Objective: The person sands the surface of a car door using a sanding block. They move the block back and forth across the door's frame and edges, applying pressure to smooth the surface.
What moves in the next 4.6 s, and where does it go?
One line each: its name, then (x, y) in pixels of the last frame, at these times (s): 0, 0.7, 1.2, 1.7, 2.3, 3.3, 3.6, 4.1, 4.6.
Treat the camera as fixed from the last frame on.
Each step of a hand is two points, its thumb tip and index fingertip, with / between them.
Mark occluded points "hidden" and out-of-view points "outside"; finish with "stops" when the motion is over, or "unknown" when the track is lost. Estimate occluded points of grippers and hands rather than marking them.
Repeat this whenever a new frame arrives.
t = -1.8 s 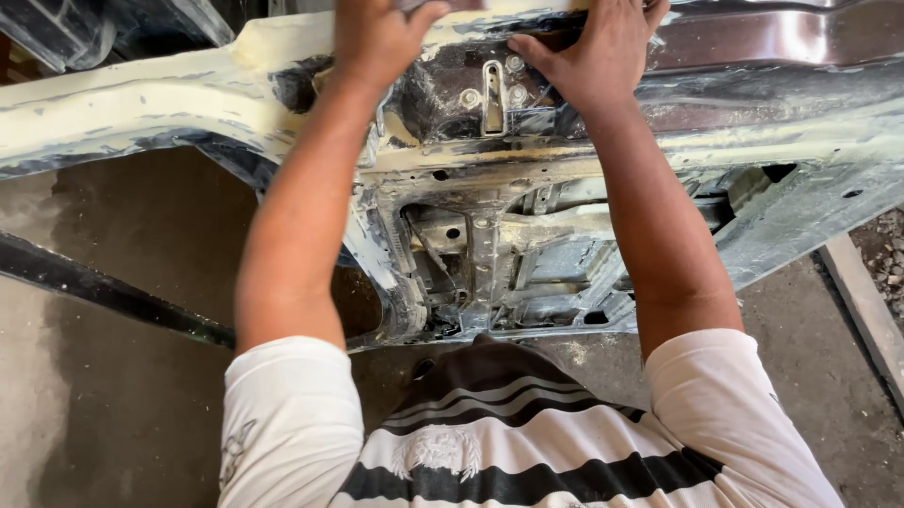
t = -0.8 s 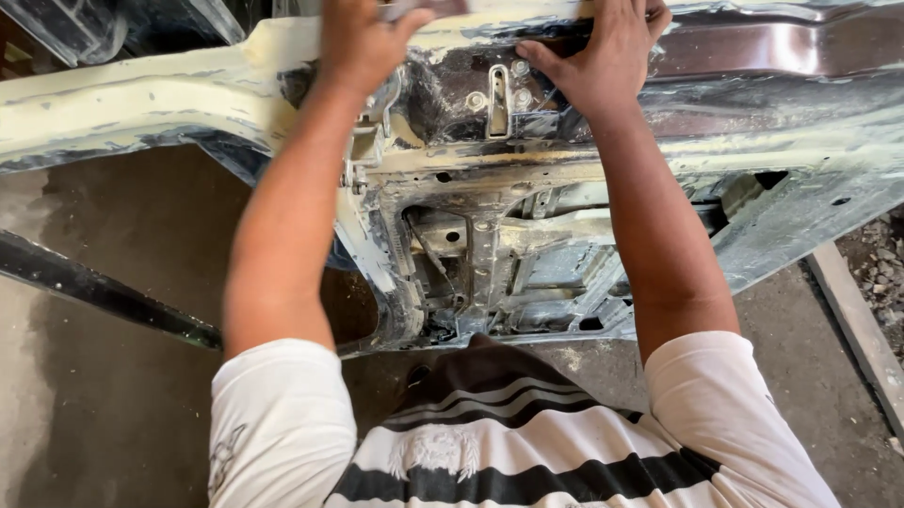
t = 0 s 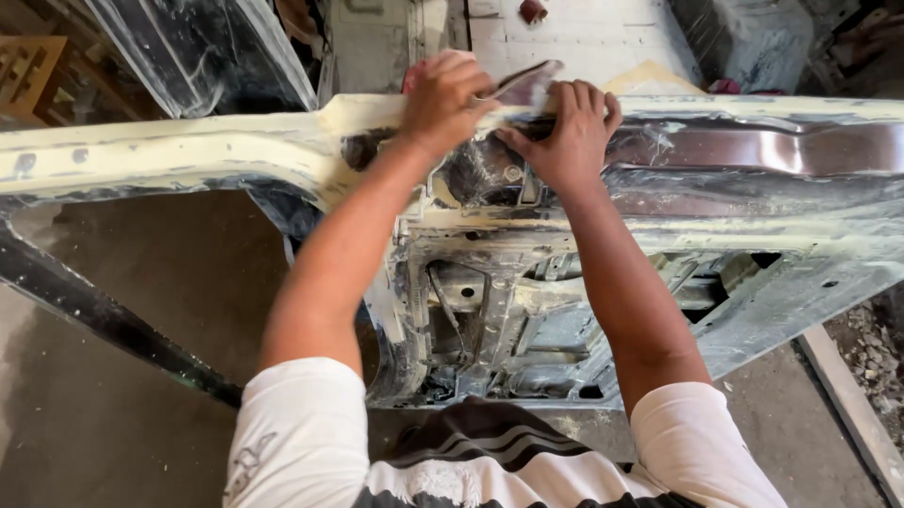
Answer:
maroon sandpaper sheet: (514, 87) (481, 85) (519, 81) (498, 78) (465, 76) (542, 81) (439, 64) (486, 79) (486, 91)
left hand: (495, 106)/(481, 90) (472, 108)/(464, 76) (496, 104)/(482, 83) (491, 107)/(472, 85) (469, 102)/(453, 80) (522, 103)/(508, 80) (456, 91)/(434, 66) (496, 100)/(478, 63) (484, 85)/(471, 48)
right hand: (499, 132)/(552, 90) (501, 133)/(552, 89) (501, 138)/(554, 90) (503, 137)/(556, 88) (502, 135)/(556, 86) (509, 137)/(582, 70) (515, 129)/(572, 71) (522, 115)/(535, 87) (500, 129)/(526, 93)

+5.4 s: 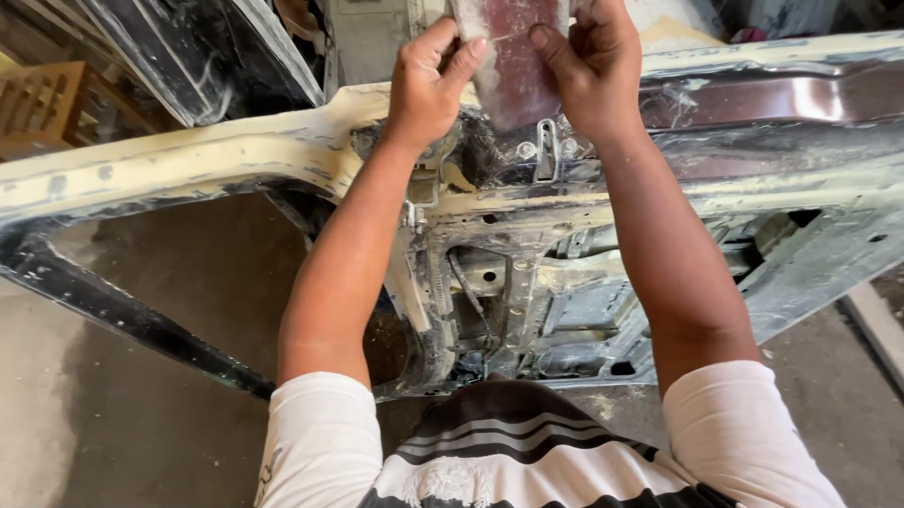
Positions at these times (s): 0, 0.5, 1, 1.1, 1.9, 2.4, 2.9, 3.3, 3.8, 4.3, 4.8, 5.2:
maroon sandpaper sheet: (514, 54) (514, 72) (507, 64) (513, 60) (501, 96) (523, 79) (499, 37) (511, 42) (501, 79) (493, 64) (510, 68) (574, 61)
left hand: (485, 47)/(481, 52) (481, 59)/(482, 65) (478, 67)/(491, 44) (479, 67)/(492, 45) (487, 94)/(486, 60) (503, 89)/(511, 74) (492, 74)/outside (490, 36)/(467, 57) (486, 90)/(488, 58) (478, 100)/(473, 67) (494, 104)/(483, 76) (546, 101)/(534, 71)
right hand: (540, 38)/(557, 23) (537, 55)/(547, 42) (533, 60)/(529, 31) (538, 60)/(534, 37) (558, 50)/(532, 19) (601, 2)/(538, 9) (516, 67)/outside (508, 61)/outside (523, 88)/(519, 67) (496, 98)/(508, 64) (521, 96)/(529, 70) (562, 144)/(617, 66)

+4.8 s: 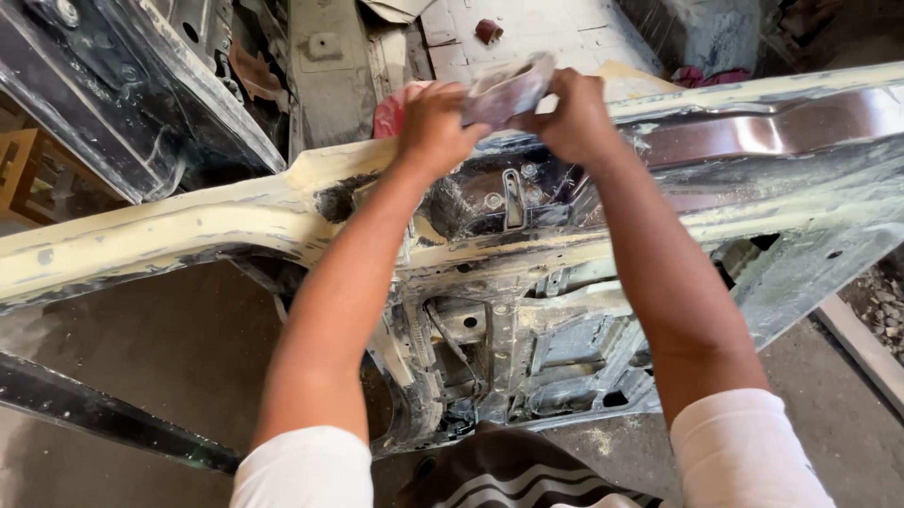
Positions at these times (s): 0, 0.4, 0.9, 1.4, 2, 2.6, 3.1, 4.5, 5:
maroon sandpaper sheet: (500, 96) (561, 89) (568, 91) (538, 92) (498, 99) (548, 92) (554, 89) (535, 99) (555, 91)
left hand: (485, 130)/(474, 103) (536, 126)/(523, 98) (547, 129)/(530, 103) (524, 126)/(502, 95) (502, 127)/(485, 96) (539, 125)/(521, 96) (535, 125)/(517, 94) (531, 129)/(519, 106) (545, 125)/(529, 103)
right hand: (512, 122)/(519, 98) (553, 167)/(602, 93) (563, 169)/(619, 105) (566, 169)/(633, 86) (565, 168)/(639, 76) (561, 168)/(642, 67) (563, 168)/(643, 68) (561, 172)/(646, 70) (565, 171)/(672, 56)

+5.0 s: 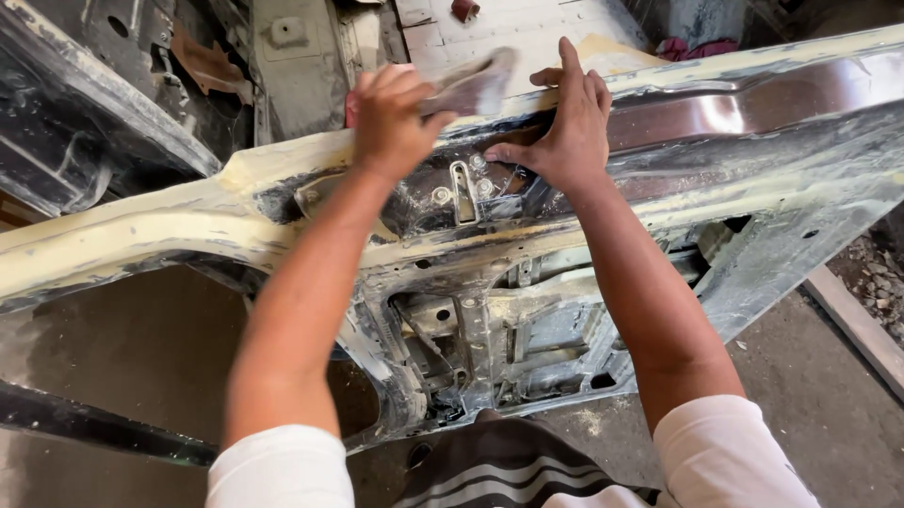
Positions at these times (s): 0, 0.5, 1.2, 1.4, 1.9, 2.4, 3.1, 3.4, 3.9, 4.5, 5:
maroon sandpaper sheet: (468, 87) (396, 102) (485, 85) (386, 104) (441, 99) (405, 100) (429, 124) (469, 189) (468, 177) (459, 167) (464, 152)
left hand: (463, 122)/(443, 101) (405, 133)/(377, 101) (464, 120)/(443, 96) (401, 137)/(376, 111) (443, 127)/(435, 96) (415, 131)/(397, 96) (410, 170)/(413, 159) (445, 188)/(455, 180) (443, 181)/(449, 171) (437, 158)/(448, 139) (433, 156)/(449, 132)
right hand: (488, 166)/(568, 43) (490, 161)/(566, 45) (489, 163)/(564, 42) (491, 161)/(563, 44) (491, 163)/(569, 44) (490, 161)/(566, 42) (492, 155)/(510, 88) (491, 210)/(461, 193) (485, 230)/(472, 181) (498, 190)/(479, 164) (502, 167)/(519, 72)

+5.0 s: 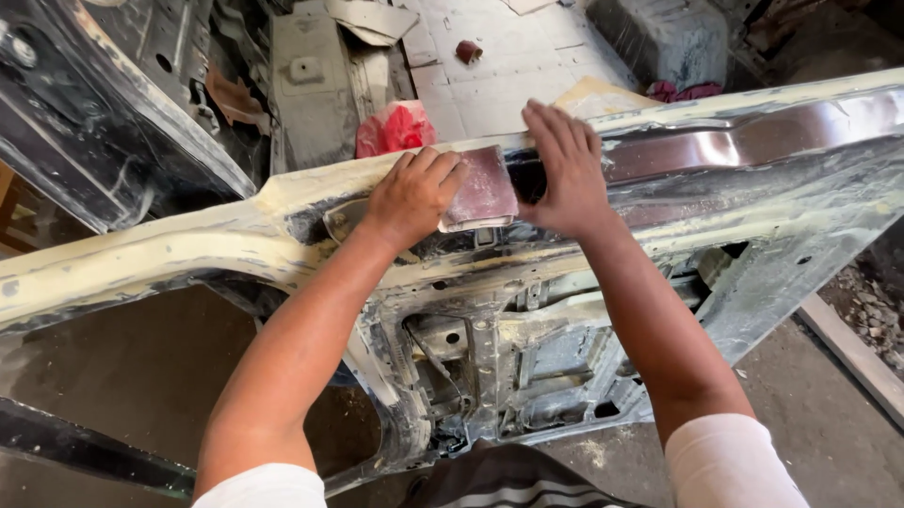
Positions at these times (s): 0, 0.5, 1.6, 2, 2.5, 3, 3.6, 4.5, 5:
maroon sandpaper sheet: (473, 188) (472, 197) (450, 195) (458, 193) (455, 191) (491, 186) (478, 193) (509, 191) (497, 194)
left hand: (446, 191)/(460, 169) (456, 191)/(469, 172) (426, 186)/(449, 174) (438, 182)/(455, 172) (434, 186)/(451, 171) (462, 180)/(477, 166) (459, 180)/(476, 170) (474, 182)/(484, 169) (462, 181)/(473, 173)
right hand: (509, 201)/(524, 119) (519, 186)/(536, 124) (504, 194)/(534, 129) (501, 189)/(532, 128) (501, 187)/(534, 127) (506, 175)/(532, 128) (505, 179)/(531, 132) (508, 175)/(529, 130) (515, 181)/(533, 130)

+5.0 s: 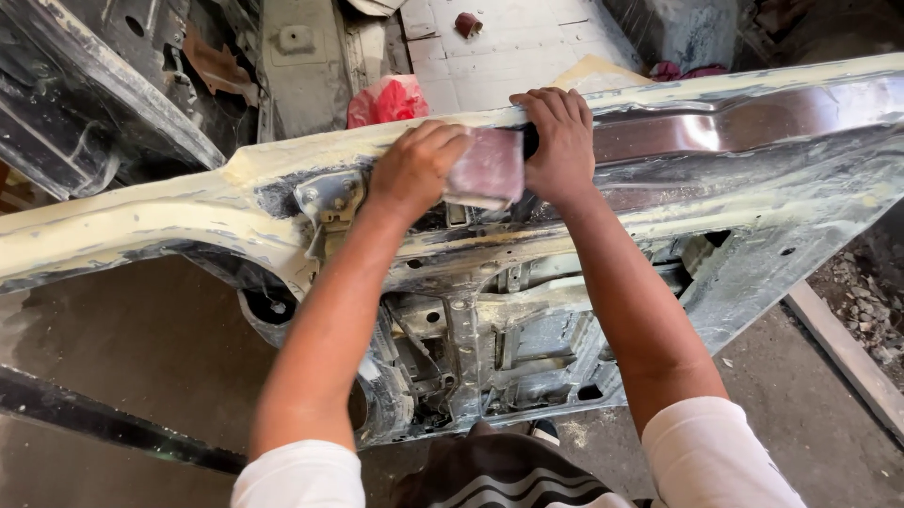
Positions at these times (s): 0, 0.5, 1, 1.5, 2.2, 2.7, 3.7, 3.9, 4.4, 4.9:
maroon sandpaper sheet: (482, 167) (443, 167) (443, 159) (458, 168) (456, 158) (440, 163) (489, 176) (483, 166) (514, 168) (529, 167)
left hand: (446, 152)/(457, 143) (420, 155)/(434, 144) (417, 150)/(431, 140) (426, 163)/(445, 147) (420, 150)/(443, 138) (414, 153)/(432, 142) (443, 159)/(465, 149) (444, 163)/(466, 148) (465, 152)/(482, 146) (498, 148)/(515, 142)
right hand: (499, 154)/(519, 100) (487, 161)/(516, 101) (491, 160)/(511, 98) (499, 157)/(524, 102) (503, 149)/(528, 98) (489, 152)/(526, 97) (521, 153)/(531, 102) (526, 158)/(532, 102) (546, 147)/(553, 94) (571, 145)/(592, 87)

